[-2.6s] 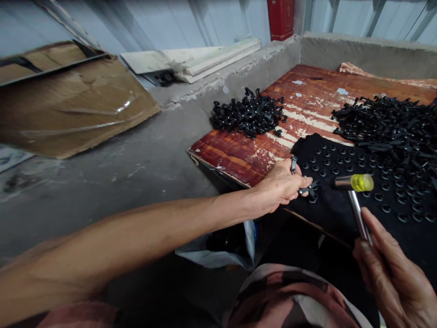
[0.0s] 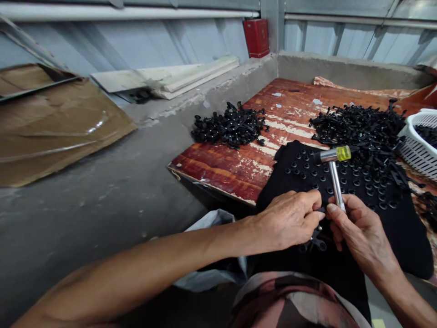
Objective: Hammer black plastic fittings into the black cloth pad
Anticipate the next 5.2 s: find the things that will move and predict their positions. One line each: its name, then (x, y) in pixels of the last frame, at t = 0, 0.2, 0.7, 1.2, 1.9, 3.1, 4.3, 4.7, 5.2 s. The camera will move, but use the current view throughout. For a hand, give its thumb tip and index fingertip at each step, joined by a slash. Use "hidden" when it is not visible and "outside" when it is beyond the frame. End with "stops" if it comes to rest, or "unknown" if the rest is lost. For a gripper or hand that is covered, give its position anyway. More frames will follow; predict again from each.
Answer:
small hammer with yellow tip: (340, 205) (353, 210) (375, 235) (373, 232) (370, 232) (360, 217) (347, 211) (361, 217) (352, 223)
black plastic multi-arm fitting: (318, 230) (308, 214) (307, 206) (307, 205) (306, 206) (307, 210) (307, 210) (303, 211) (328, 229)
left hand: (321, 216)/(314, 219) (313, 196)/(309, 202) (310, 188)/(307, 194) (310, 187)/(305, 194) (308, 188)/(305, 195) (308, 187)/(304, 196) (307, 189)/(304, 197) (309, 191)/(306, 197) (313, 233)/(317, 230)
right hand: (328, 205)/(329, 206) (344, 209)/(340, 207) (364, 233)/(360, 227) (363, 233)/(359, 226) (362, 234)/(356, 222) (357, 232)/(353, 194) (355, 234)/(351, 196) (353, 225)/(348, 199) (345, 222)/(337, 218)

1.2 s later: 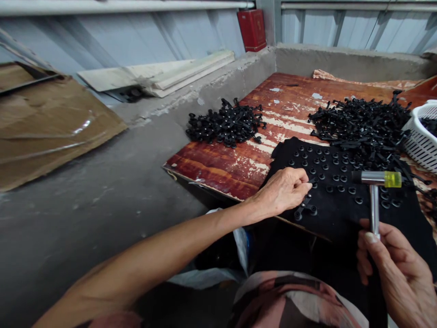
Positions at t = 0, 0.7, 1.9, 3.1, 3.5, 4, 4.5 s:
small hammer with yellow tip: (375, 233) (371, 233) (361, 218) (347, 212) (361, 218) (353, 225) (354, 232)
black plastic multi-arm fitting: (305, 205) (305, 205) (306, 210) (305, 210) (301, 211) (326, 231) (322, 228)
left hand: (308, 186)/(303, 193) (306, 187)/(303, 194) (306, 186)/(302, 195) (305, 188)/(302, 196) (307, 189)/(305, 196) (310, 236)/(315, 232) (313, 226)/(319, 211)
right hand: (364, 234)/(360, 226) (363, 235)/(358, 222) (358, 233)/(354, 194) (355, 235)/(351, 195) (354, 227)/(348, 199) (344, 224)/(337, 218) (338, 226)/(340, 219)

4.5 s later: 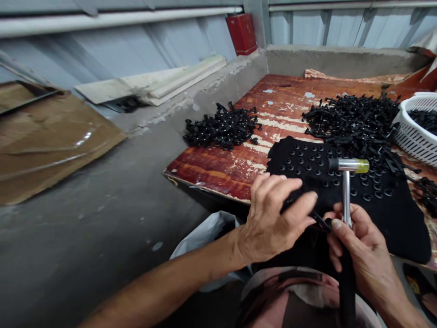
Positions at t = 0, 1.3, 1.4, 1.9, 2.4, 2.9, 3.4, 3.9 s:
small hammer with yellow tip: (347, 220) (377, 231) (378, 233) (377, 232) (371, 227) (366, 219) (372, 211) (381, 210)
black plastic multi-arm fitting: (317, 219) (319, 197) stops
left hand: (309, 217)/(313, 203) (314, 188)/(302, 197) (315, 186)/(302, 195) (315, 184)/(305, 195) (315, 186)/(304, 196) (316, 185)/(303, 194) (314, 186)/(302, 195) (313, 187)/(302, 195)
right hand: (331, 216)/(335, 210) (365, 230)/(363, 220) (367, 232)/(364, 222) (366, 230)/(364, 221) (369, 229)/(361, 212) (361, 229)/(359, 195) (369, 226)/(360, 189) (374, 224)/(371, 185)

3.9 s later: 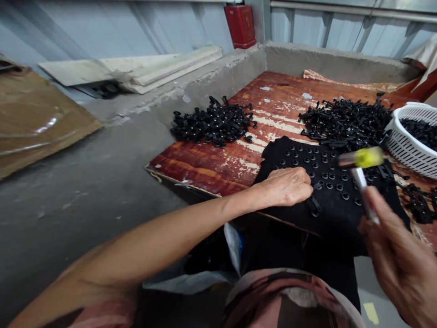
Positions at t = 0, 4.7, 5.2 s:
left hand: (307, 190)/(296, 198) (352, 132)/(346, 124) (397, 171)/(401, 168)

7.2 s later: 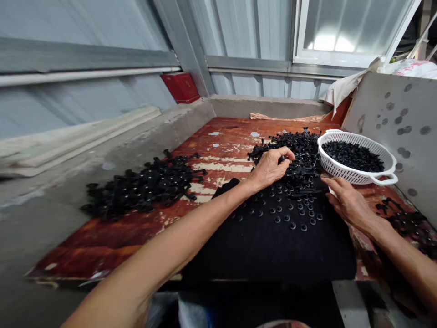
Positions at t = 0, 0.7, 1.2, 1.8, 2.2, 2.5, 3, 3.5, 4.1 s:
black plastic multi-arm fitting: (287, 162) (290, 205) (294, 256) (315, 259) (316, 292) (312, 295) (312, 299) (304, 305) (289, 294)
right hand: (326, 192)/(321, 182) (321, 222)/(318, 218) (337, 224)/(333, 212) (339, 256)/(327, 252) (337, 281)/(331, 280) (328, 284)/(324, 265) (318, 283)/(317, 267) (310, 282)/(310, 270) (293, 286)/(287, 275)

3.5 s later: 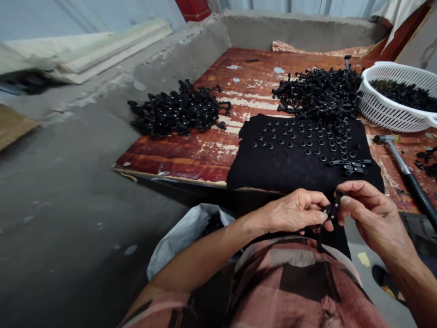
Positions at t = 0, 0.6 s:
black plastic multi-arm fitting: (330, 211) (318, 202)
left hand: (330, 218)/(332, 220) (320, 205)/(317, 221)
right hand: (340, 197)/(339, 190) (324, 196)/(316, 190)

